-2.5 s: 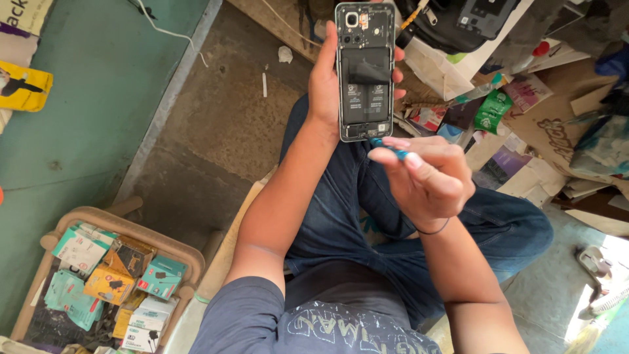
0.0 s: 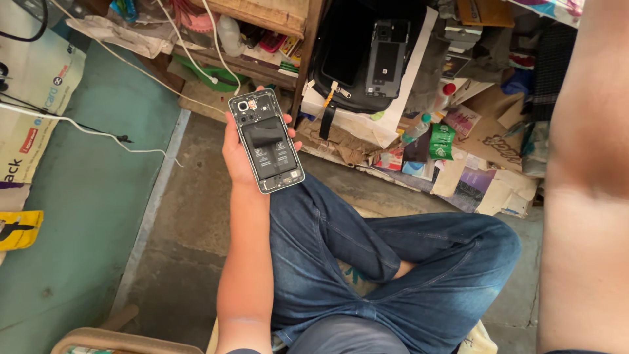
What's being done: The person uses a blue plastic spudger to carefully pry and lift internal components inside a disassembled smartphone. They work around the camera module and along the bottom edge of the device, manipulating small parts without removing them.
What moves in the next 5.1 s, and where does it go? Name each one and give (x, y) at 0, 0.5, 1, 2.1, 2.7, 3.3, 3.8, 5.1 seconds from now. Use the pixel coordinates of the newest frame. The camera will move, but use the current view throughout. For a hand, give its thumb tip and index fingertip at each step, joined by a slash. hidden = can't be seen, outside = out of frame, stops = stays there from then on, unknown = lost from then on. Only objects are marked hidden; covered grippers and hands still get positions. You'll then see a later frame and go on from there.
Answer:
blue screwdriver-like spudger: hidden hidden (396, 106) (280, 190) (331, 162) (299, 172) (291, 174) (266, 186)
left hand: (225, 109)/(262, 84) (223, 111)/(259, 86) (219, 114)/(256, 87) (212, 118)/(249, 92) (217, 122)/(264, 109) (217, 123)/(260, 107) (215, 123)/(263, 112) (212, 122)/(257, 111)

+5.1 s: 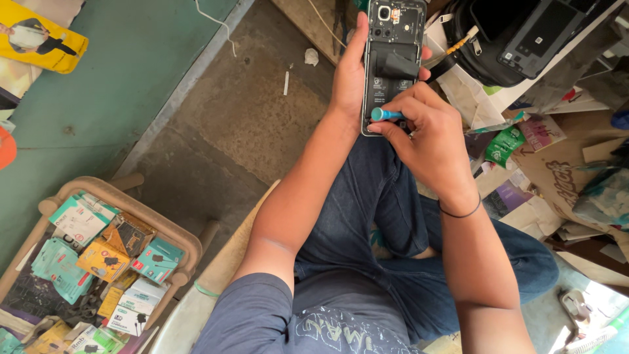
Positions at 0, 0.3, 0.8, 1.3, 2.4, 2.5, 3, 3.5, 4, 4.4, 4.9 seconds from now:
blue screwdriver-like spudger: (389, 115) (379, 114) (380, 117) (410, 97) (429, 99) (429, 98) (426, 100) (429, 102) (427, 104) (422, 108) (408, 117)
right hand: (373, 127)/(383, 113) (374, 124)/(383, 109) (373, 126)/(377, 111) (396, 109)/(386, 92) (410, 102)/(473, 90) (409, 102)/(471, 90) (406, 104)/(468, 91) (409, 105)/(471, 94) (409, 106)/(471, 96) (404, 108)/(464, 103) (393, 114)/(445, 112)

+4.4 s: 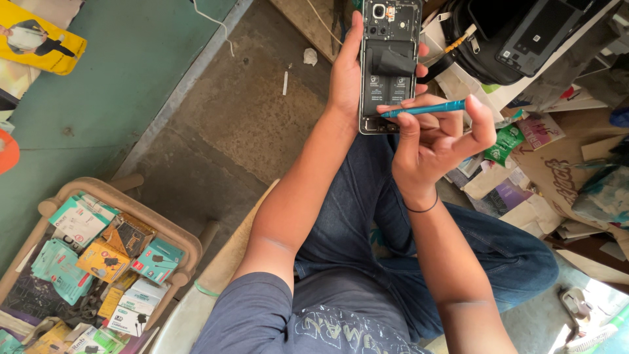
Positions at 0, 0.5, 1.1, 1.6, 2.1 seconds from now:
blue screwdriver-like spudger: (424, 110) (410, 119) (389, 128) (384, 122) (384, 121)
right hand: (406, 110)/(464, 105) (395, 116)/(446, 113) (378, 125)/(409, 123) stops

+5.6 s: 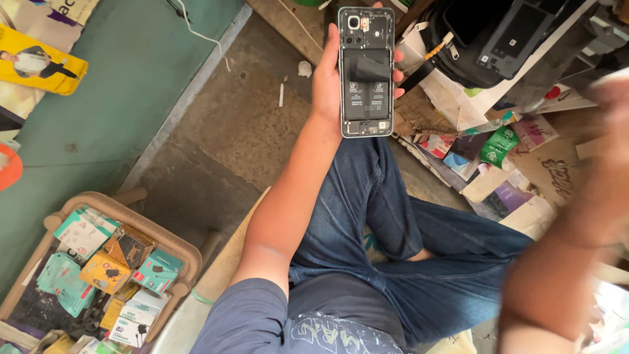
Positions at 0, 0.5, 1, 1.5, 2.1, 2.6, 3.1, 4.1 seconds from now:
blue screwdriver-like spudger: hidden (391, 138) (380, 142) (382, 145) (411, 148) (396, 141) (394, 139) (370, 146)
left hand: (329, 21)/(381, 3) (324, 27)/(384, 33) (322, 25)/(381, 30) (323, 30)/(380, 35) (322, 30)/(384, 37) stops
right hand: (547, 87)/outside (357, 142)/(379, 131) (349, 132)/(384, 98) (350, 137)/(382, 100) (408, 143)/(448, 143) (393, 139)/(437, 138) (391, 135)/(432, 135) (364, 141)/(380, 143)

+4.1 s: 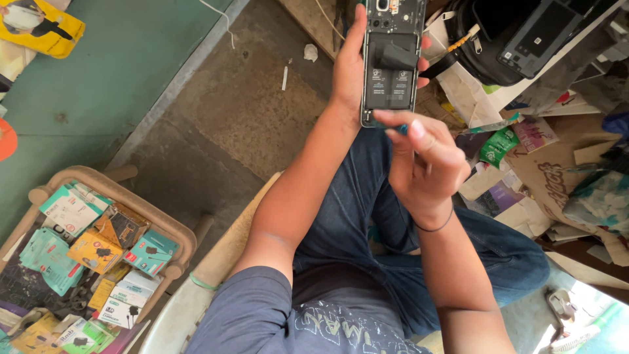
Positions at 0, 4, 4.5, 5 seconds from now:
blue screwdriver-like spudger: (403, 129) hidden (424, 145) (434, 133)
left hand: (356, 3)/(420, 19) outside (361, 4)/(433, 17) (353, 4)/(424, 18)
right hand: (393, 124)/(418, 126) outside (399, 125)/(409, 117) (397, 118)/(407, 110)

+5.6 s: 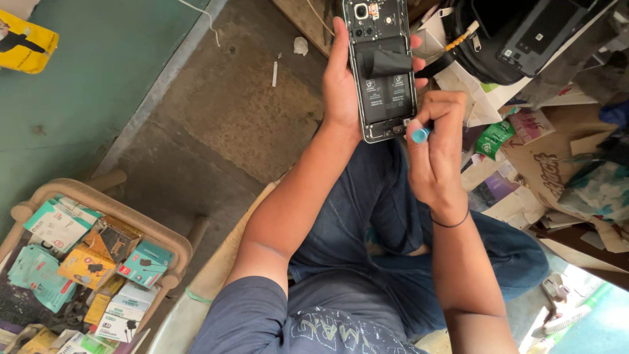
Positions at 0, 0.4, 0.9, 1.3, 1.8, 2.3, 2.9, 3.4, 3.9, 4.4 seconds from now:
blue screwdriver-like spudger: (422, 135) (448, 151) (439, 140) (439, 136) (526, 110) (462, 118) (460, 117) (456, 122) (456, 118) (458, 127)
right hand: (413, 121)/(420, 122) (392, 128)/(401, 117) (390, 130)/(399, 117) (390, 128)/(397, 114) (495, 114)/(507, 99) (428, 113)/(457, 112) (426, 118)/(453, 116) (419, 121)/(450, 117) (422, 117)/(450, 114) (421, 123)/(449, 121)

